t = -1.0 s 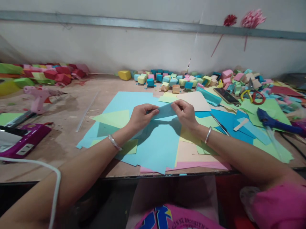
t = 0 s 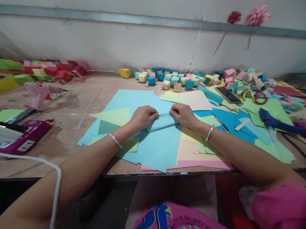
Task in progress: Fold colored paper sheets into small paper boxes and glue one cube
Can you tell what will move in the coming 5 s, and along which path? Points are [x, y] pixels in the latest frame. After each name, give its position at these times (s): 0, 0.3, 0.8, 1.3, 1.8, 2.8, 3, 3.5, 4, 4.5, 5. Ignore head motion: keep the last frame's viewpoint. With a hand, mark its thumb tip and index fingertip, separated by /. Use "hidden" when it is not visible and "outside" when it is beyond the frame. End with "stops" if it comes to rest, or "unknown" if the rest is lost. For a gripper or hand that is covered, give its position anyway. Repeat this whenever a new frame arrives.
left hand: [157, 115]/[158, 118] [157, 118]/[159, 118] [157, 118]/[161, 120] [164, 118]/[164, 119] [162, 117]/[164, 118] [165, 130]/[168, 120] [165, 130]/[168, 119] [166, 131]/[168, 119] [166, 128]/[168, 120] [159, 130]/[165, 121] [158, 119]/[162, 113]
right hand: [171, 112]/[171, 115] [171, 114]/[172, 117] [171, 114]/[172, 117] [171, 115]/[171, 116] [171, 114]/[171, 116] [172, 115]/[172, 117] [170, 116]/[171, 113] [168, 129]/[166, 109] [172, 121]/[168, 109] [171, 126]/[167, 113] [171, 127]/[166, 113]

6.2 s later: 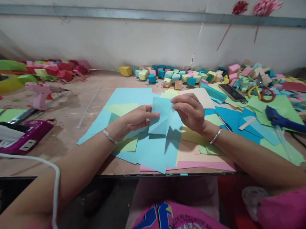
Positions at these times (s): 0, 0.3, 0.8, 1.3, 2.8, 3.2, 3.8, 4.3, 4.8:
small light blue paper square: [161, 116] [160, 113] [161, 109] [164, 102] [164, 117] [165, 118] stops
left hand: [162, 115]/[162, 113] [159, 114]/[158, 113] [156, 109]/[154, 105] [153, 102]/[156, 100] [154, 114]/[156, 114] [154, 116]/[158, 114] [153, 116]/[160, 118] [151, 117]/[159, 120] [151, 118]/[161, 119]
right hand: [176, 106]/[173, 111] [172, 108]/[164, 107] [173, 109]/[171, 111] unknown

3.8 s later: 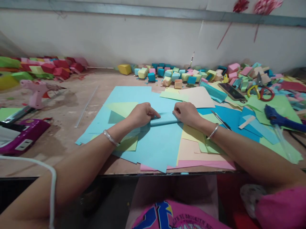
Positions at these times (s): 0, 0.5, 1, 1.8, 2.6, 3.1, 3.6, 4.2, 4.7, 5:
left hand: [153, 115]/[160, 117] [151, 116]/[159, 119] [151, 117]/[160, 118] [152, 117]/[164, 120] [156, 116]/[166, 118] [156, 118]/[166, 118] [157, 119]/[162, 115] [157, 121]/[160, 118] stops
right hand: [176, 111]/[176, 113] [176, 113]/[175, 115] [176, 113]/[175, 115] [175, 113]/[174, 115] [176, 113]/[175, 115] [173, 116]/[168, 119] unknown

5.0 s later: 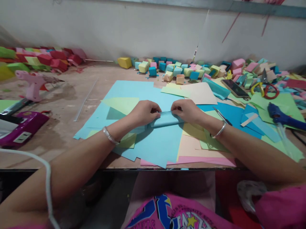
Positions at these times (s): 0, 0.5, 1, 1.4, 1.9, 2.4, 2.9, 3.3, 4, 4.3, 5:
right hand: [175, 112]/[172, 114] [174, 112]/[172, 114] [173, 113]/[168, 116] [175, 118]/[168, 122] [179, 129]/[180, 135] [184, 131]/[186, 137] [180, 138]/[183, 144] [189, 133]/[188, 139] [177, 156]/[164, 132] [170, 136]/[158, 130] [166, 131]/[159, 130]

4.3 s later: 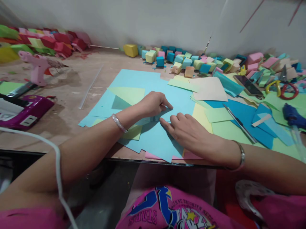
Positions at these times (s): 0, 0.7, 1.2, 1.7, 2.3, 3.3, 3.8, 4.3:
small light blue paper square: [171, 114] [170, 114] [172, 113] [181, 101] [182, 97] [178, 90] [184, 83] [180, 90]
left hand: [163, 108]/[171, 109] [163, 108]/[171, 109] [165, 106]/[175, 93] [170, 90]/[170, 86] [169, 94]/[168, 87] [171, 92]/[168, 95] [161, 73]/[172, 81] [170, 90]/[175, 95]
right hand: [175, 130]/[164, 123] [172, 125]/[164, 123] [179, 104]/[172, 103] [188, 103]/[188, 104] [198, 94]/[199, 101] [196, 101]/[191, 89] [204, 97]/[197, 92] [192, 108]/[183, 101]

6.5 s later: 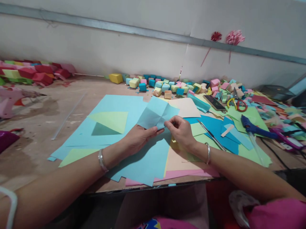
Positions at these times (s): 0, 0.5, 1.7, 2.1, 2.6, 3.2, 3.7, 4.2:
small light blue paper square: [158, 115] [157, 115] [157, 113] [157, 112] [158, 115] [162, 119] [162, 121] [162, 122]
left hand: [160, 127]/[157, 131] [162, 127]/[161, 125] [161, 127]/[156, 128] [160, 125]/[156, 125] [159, 126]/[154, 120] [155, 127]/[157, 126] [162, 141]/[166, 133] [162, 144]/[163, 133]
right hand: [166, 123]/[170, 127] [164, 123]/[169, 128] [163, 126]/[168, 121] [163, 126]/[165, 118] [165, 127]/[164, 119] [169, 129]/[165, 125] stops

